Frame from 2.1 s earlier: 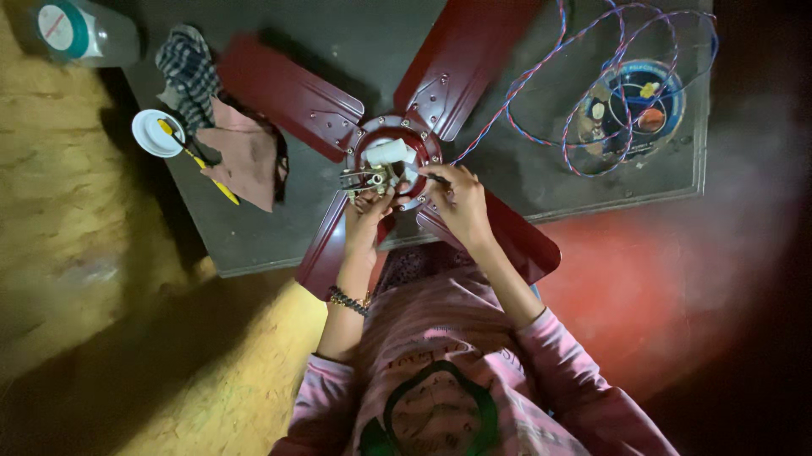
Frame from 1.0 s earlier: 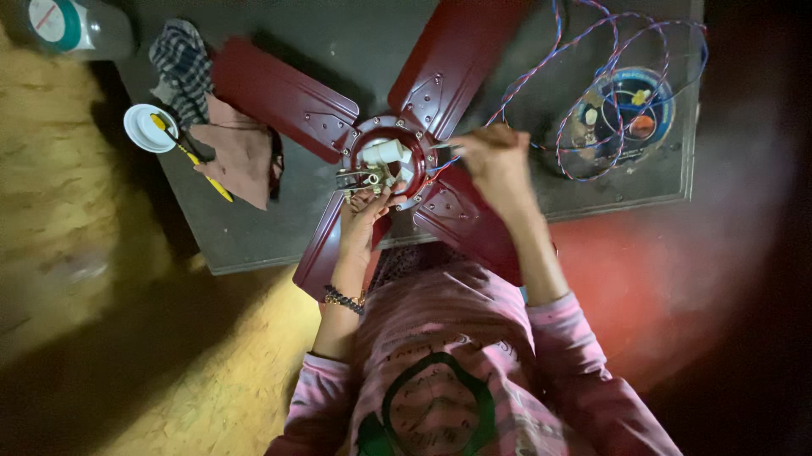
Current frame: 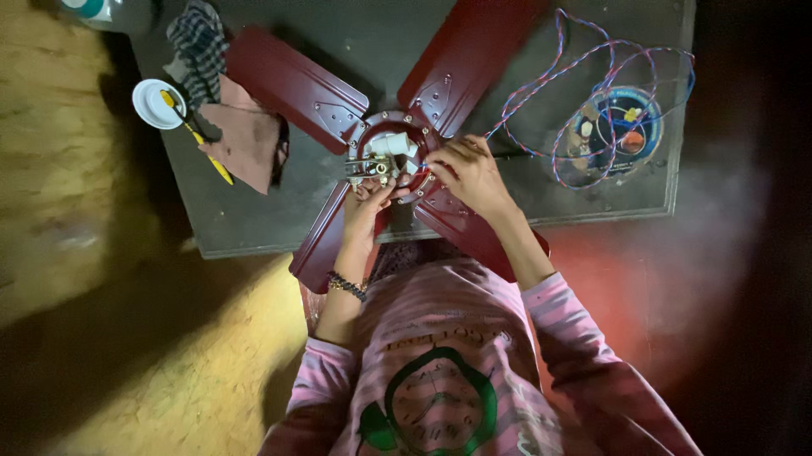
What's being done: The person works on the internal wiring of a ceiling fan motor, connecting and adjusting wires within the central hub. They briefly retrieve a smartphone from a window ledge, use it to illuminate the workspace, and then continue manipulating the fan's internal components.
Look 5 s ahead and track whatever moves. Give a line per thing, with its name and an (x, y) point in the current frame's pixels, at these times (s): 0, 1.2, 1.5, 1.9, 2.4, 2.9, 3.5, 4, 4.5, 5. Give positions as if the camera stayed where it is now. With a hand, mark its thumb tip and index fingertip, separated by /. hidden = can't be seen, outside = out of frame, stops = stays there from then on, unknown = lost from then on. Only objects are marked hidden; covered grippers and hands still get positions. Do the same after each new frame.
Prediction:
right hand: (432, 168)/(434, 161) (420, 171)/(420, 165) (420, 171)/(419, 165) (416, 171)/(416, 164) stops

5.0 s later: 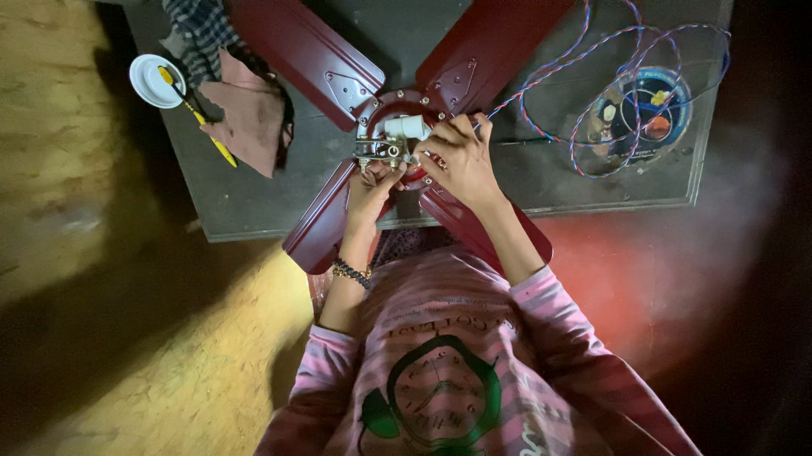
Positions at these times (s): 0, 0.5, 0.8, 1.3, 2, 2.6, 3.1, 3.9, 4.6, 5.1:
left hand: (404, 168)/(403, 166) (404, 167)/(403, 162) (404, 166)/(403, 161) (403, 165)/(404, 163) (390, 173)/(385, 164) (357, 173)/(348, 164) (426, 163)/(421, 156) (415, 173)/(391, 110) (398, 157)/(403, 105) (411, 168)/(399, 97)
right hand: (420, 158)/(422, 153) (423, 158)/(424, 152) (420, 158)/(423, 153) (419, 158)/(419, 153) (422, 157)/(421, 152) (435, 154)/(438, 147) (437, 162)/(439, 156) (442, 163)/(445, 147) (509, 159)/(505, 148) (531, 120)/(521, 105)

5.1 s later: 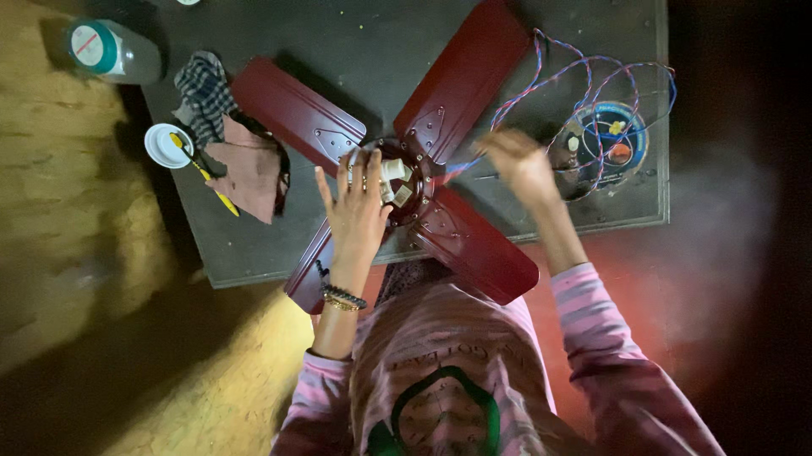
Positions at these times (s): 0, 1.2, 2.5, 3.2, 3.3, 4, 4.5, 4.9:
maroon four-blade ceiling fan: (390, 181) (401, 185) (422, 176) (422, 166) (424, 169) (416, 189) (412, 184) (405, 183)
left hand: (391, 209)/(373, 149) (392, 207)/(384, 165) (403, 200)/(389, 158) (405, 193)/(386, 151) (405, 194)/(386, 151) (399, 209)/(398, 164) (397, 204)/(398, 159) (391, 202)/(395, 158)
right hand: (494, 158)/(483, 146) (424, 199)/(427, 187) (430, 196)/(457, 165) (441, 190)/(461, 170) (440, 188)/(457, 173) (436, 191)/(439, 173) (430, 186)/(438, 179) (422, 183)/(437, 169)

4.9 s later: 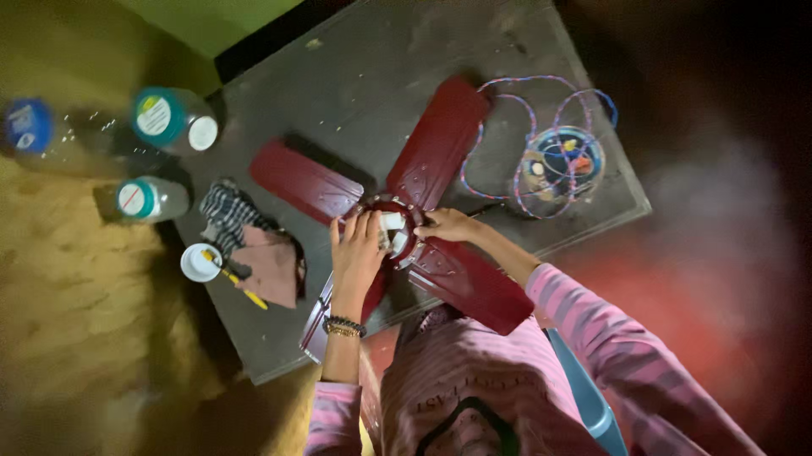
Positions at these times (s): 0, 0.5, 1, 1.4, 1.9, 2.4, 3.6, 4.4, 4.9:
maroon four-blade ceiling fan: (391, 231) (425, 247) stops
black smartphone: hidden hidden hidden hidden hidden hidden hidden outside (803, 376)
left hand: (384, 250)/(375, 212) (456, 266)/(443, 207) (651, 340)/(717, 298) (724, 307)/(790, 279) outside outside unknown
right hand: (414, 233)/(426, 220) (507, 268)/(518, 242) (660, 322)/(715, 310) (717, 323)/(776, 319) outside outside unknown

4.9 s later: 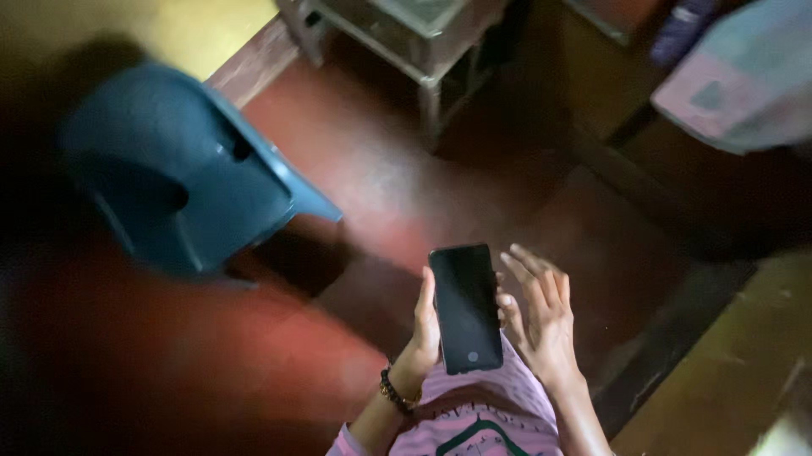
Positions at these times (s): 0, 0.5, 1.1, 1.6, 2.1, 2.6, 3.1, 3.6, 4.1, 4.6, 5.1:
black smartphone: (466, 308) (428, 316) (378, 245) (292, 83) outside outside outside outside outside outside outside
left hand: (422, 265)/(494, 274) (378, 284)/(440, 269) (333, 217)/(402, 215) (259, 55)/(342, 67) outside outside outside outside outside stops
right hand: (500, 291)/(506, 255) (454, 327)/(447, 305) (405, 236)/(402, 223) (314, 100)/(313, 74) outside outside outside outside (364, 47)/(427, 26) (399, 49)/(430, 11) (371, 42)/(423, 14)

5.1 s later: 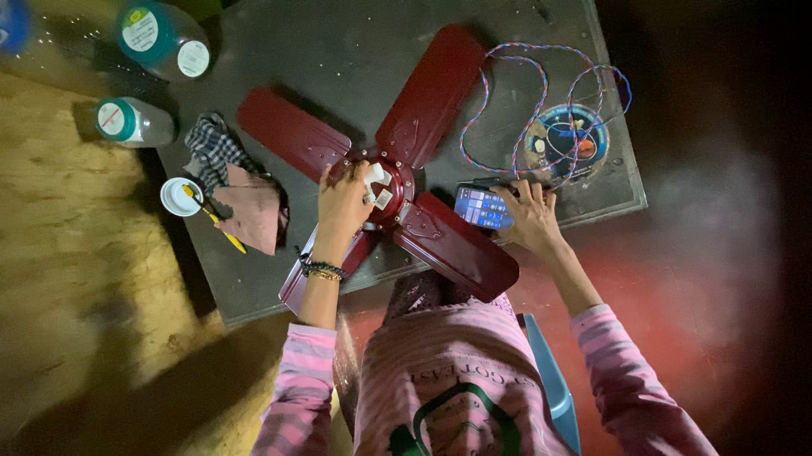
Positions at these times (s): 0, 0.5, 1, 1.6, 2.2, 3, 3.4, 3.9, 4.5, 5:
maroon four-blade ceiling fan: (376, 189) (374, 189) (377, 189) (376, 191) (376, 185) (413, 184) (414, 186) (411, 183) (406, 184) (415, 190)
black smartphone: (490, 208) (526, 197) (481, 193) (499, 195) (491, 174) stops
left hand: (370, 201)/(365, 162) (368, 198)/(365, 162) (373, 200)/(367, 160) (371, 202)/(365, 162) (371, 199)/(364, 160) (378, 189)/(380, 150) (374, 195)/(368, 144) (387, 209)/(367, 189) (379, 206)/(377, 198) (386, 209)/(382, 202)
right hand: (497, 237)/(496, 187) (532, 223)/(532, 191) (489, 212)/(482, 191) (500, 226)/(514, 178) (469, 206)/(475, 173) (408, 192)/(404, 177) (414, 186)/(418, 178) (407, 178)/(420, 153) (411, 167)/(423, 166) (449, 180)/(435, 166)

